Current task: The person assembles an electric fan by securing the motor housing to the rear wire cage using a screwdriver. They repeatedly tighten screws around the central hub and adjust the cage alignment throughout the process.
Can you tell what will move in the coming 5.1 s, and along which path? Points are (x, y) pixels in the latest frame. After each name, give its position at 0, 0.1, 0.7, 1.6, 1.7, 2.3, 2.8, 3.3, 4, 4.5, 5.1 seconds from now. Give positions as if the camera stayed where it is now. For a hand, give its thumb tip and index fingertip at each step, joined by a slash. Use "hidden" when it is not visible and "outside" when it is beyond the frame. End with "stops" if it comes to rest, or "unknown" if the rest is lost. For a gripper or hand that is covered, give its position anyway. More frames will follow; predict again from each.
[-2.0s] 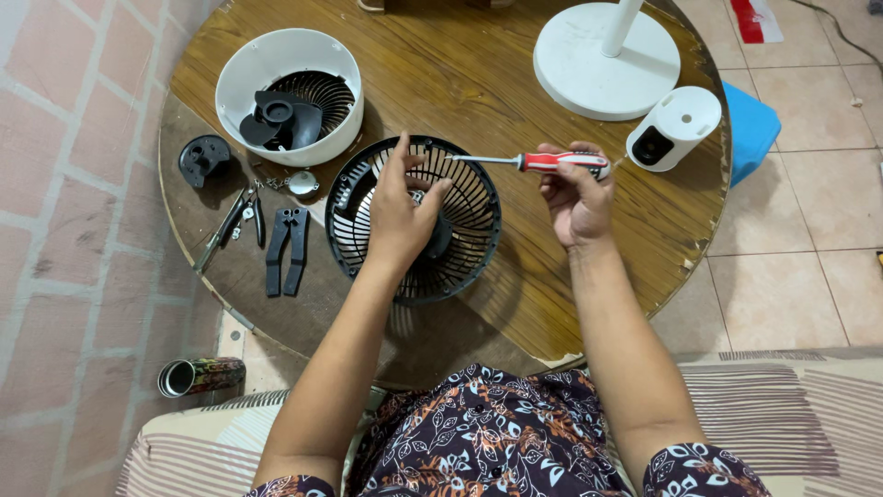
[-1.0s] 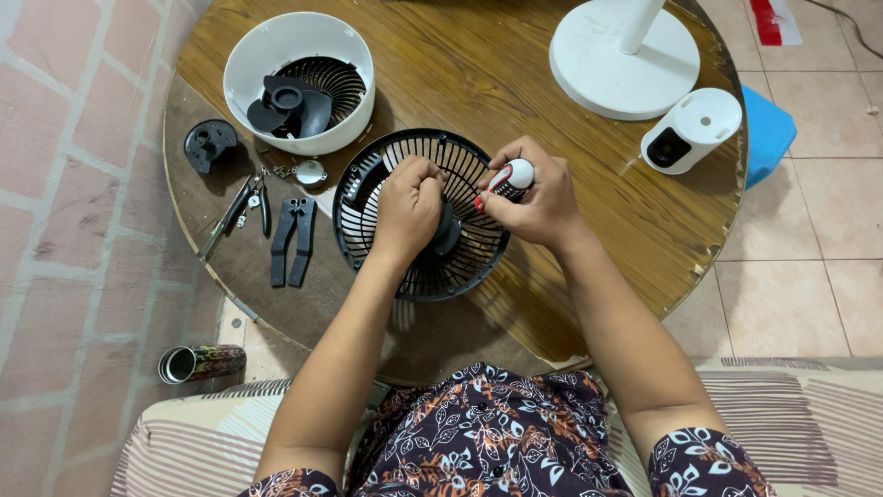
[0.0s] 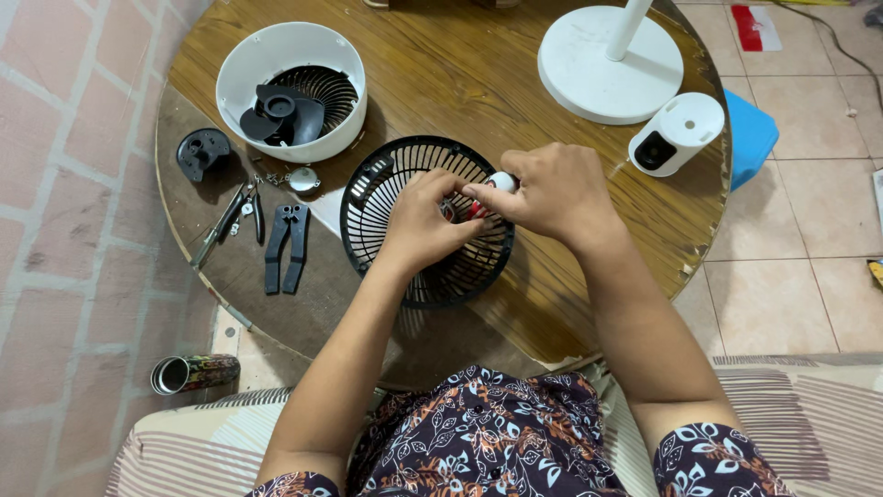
right hand: (469, 193)/(522, 189) (468, 196)/(519, 189) (472, 195)/(506, 178) (477, 207)/(473, 169) (480, 209)/(469, 167) (481, 208)/(470, 168) (468, 201)/(497, 170) (472, 207)/(497, 174) (477, 208)/(487, 172) (469, 210)/(499, 176) (476, 211)/(494, 174)

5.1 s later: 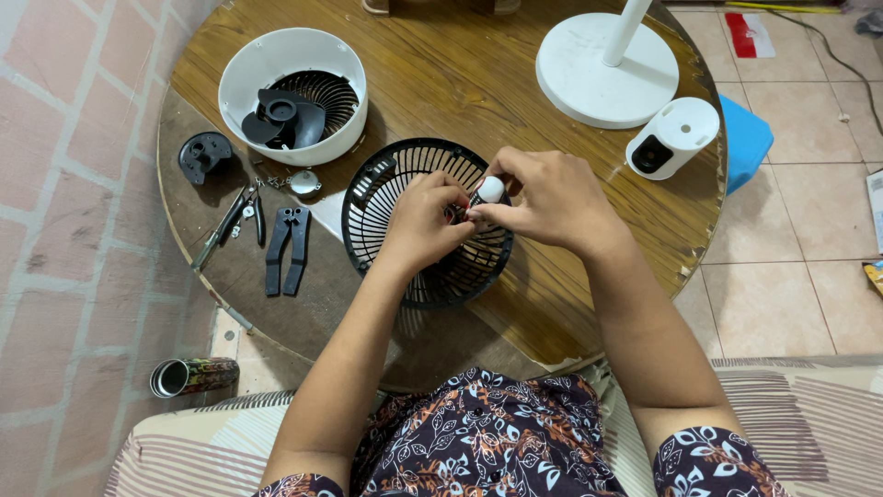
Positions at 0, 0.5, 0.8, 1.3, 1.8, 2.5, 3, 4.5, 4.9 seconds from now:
red and white screwdriver: (477, 199) (482, 198) (482, 198) (481, 197) (481, 200) (561, 159) (534, 183) (513, 186) (513, 186)
left hand: (473, 226)/(463, 209) (479, 227)/(466, 209) (478, 226)/(467, 207) (475, 225)/(469, 204) (476, 229)/(470, 203) (465, 218)/(450, 154) (459, 212)/(452, 161) (396, 191)/(375, 161) (349, 233)/(332, 211)
right hand: (478, 213)/(496, 177) (479, 214)/(491, 182) (481, 215)/(477, 168) (473, 217)/(495, 183) (465, 212)/(500, 186) (578, 174)/(600, 167) (537, 195)/(553, 193) (465, 206)/(459, 158) (473, 207)/(475, 160)

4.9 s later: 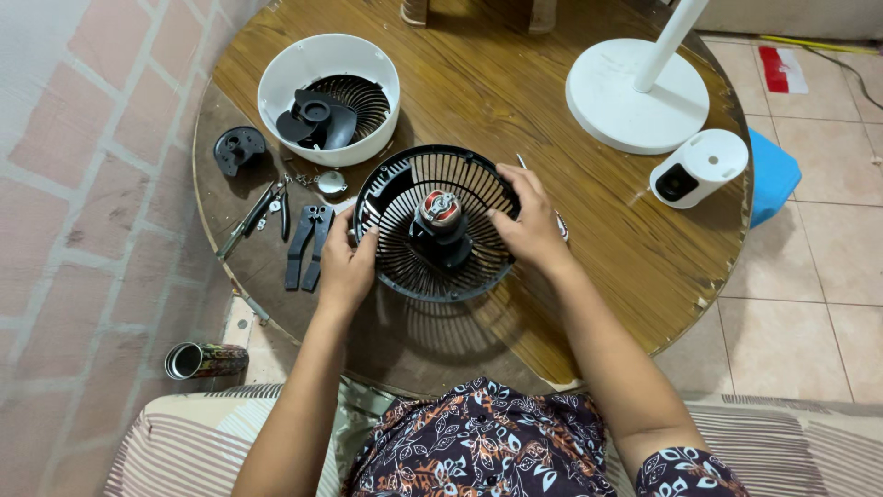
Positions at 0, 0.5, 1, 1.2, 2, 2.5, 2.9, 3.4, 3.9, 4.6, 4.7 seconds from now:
black fan cage with motor: (437, 222) (466, 219) (498, 183) (496, 181) (497, 171) (490, 177) stops
black plastic bracket arm: (319, 247) (319, 247) (319, 247) (319, 247) (319, 247) (314, 242) (322, 246) (354, 236) (410, 234) (556, 182) (585, 161)
left hand: (373, 228)/(358, 206) (392, 189)/(401, 182) (435, 200)/(422, 169) (436, 201)/(419, 168) (422, 196)/(404, 169) (326, 238)/(309, 237) (331, 260)/(313, 256) (360, 258)/(344, 253) (413, 249)/(397, 241) (499, 189)/(487, 161) (494, 169)/(479, 131)
right hand: (493, 213)/(499, 168) (532, 205)/(532, 166) (559, 191)/(578, 158) (554, 191)/(577, 157) (533, 198)/(544, 165) (428, 221)/(420, 202) (355, 250)/(340, 241) (366, 215)/(366, 180) (433, 199)/(443, 174) (588, 164)/(604, 135) (600, 155)/(619, 125)

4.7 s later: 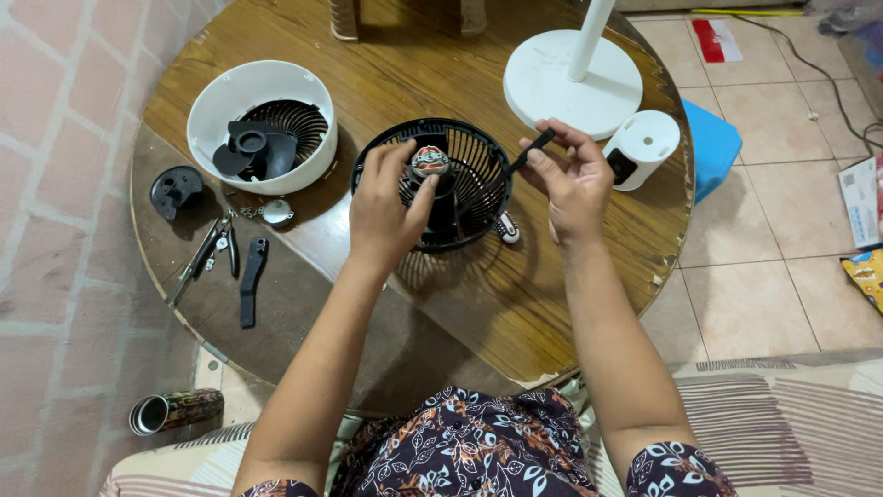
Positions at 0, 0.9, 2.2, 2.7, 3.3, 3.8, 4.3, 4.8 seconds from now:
black plastic bracket arm: (521, 160) (462, 194) (461, 195) (459, 194) hidden hidden hidden hidden
left hand: (433, 180)/(412, 145) (444, 194)/(434, 159) (445, 197)/(436, 159) (442, 201)/(433, 157) (371, 213)/(358, 175) (193, 282)/(186, 273) (205, 269)/(199, 268) (215, 266)/(207, 267)
right hand: (534, 152)/(548, 122) (471, 196)/(468, 168) (465, 201)/(463, 170) (463, 204)/(461, 168) (394, 214)/(393, 197) (250, 262)/(237, 252) (242, 268)/(228, 256) (261, 260)/(248, 249)

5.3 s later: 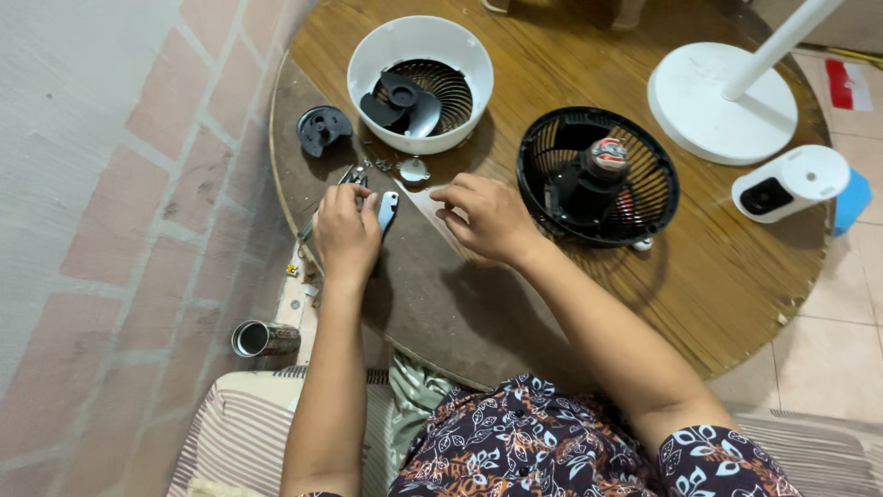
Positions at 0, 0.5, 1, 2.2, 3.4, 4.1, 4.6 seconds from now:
red and white screwdriver: (626, 207) (626, 207) (626, 207) (669, 181) (609, 218) (661, 200) (693, 197)
small metal screw: hidden (497, 179) (576, 183) (525, 155) (528, 184) (595, 161) (629, 140)
left hand: (374, 198)/(365, 197) (499, 186)/(490, 183) (575, 186)/(565, 184) (521, 159)/(536, 161) (522, 179)/(535, 176) (563, 160)/(548, 126) (629, 182)/(605, 110)
right hand: (446, 214)/(437, 199) (569, 193)/(573, 179) (645, 207)/(658, 186) (671, 208)/(657, 188) (625, 239)/(613, 204) (657, 228)/(661, 190) (687, 224)/(695, 190)

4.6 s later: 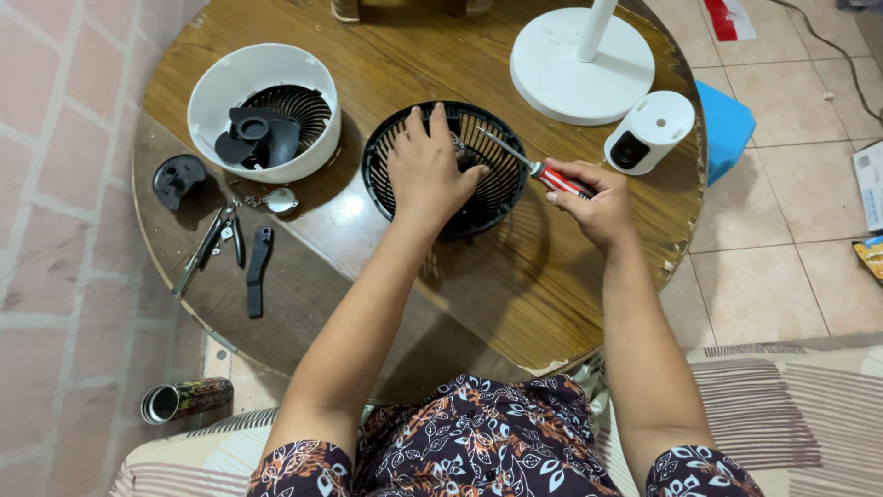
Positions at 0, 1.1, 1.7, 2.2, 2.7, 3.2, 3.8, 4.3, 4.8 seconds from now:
red and white screwdriver: (544, 173) (485, 205) (481, 215) (478, 216) stops
black fan cage with motor: (444, 170) (379, 207) (374, 213) stops
small metal screw: (477, 128) (407, 191) (406, 209) (407, 210) hidden hidden hidden hidden hidden
left hand: (481, 170)/(435, 106) (410, 211)/(382, 173) (411, 220)/(378, 182) stops
right hand: (550, 198)/(549, 164) (506, 220)/(491, 193) (508, 229)/(488, 202) (506, 230)/(487, 205) (489, 234)/(485, 216) (493, 228)/(484, 229) (497, 227)/(492, 214) (501, 234)/(496, 212) (489, 224)/(483, 215)

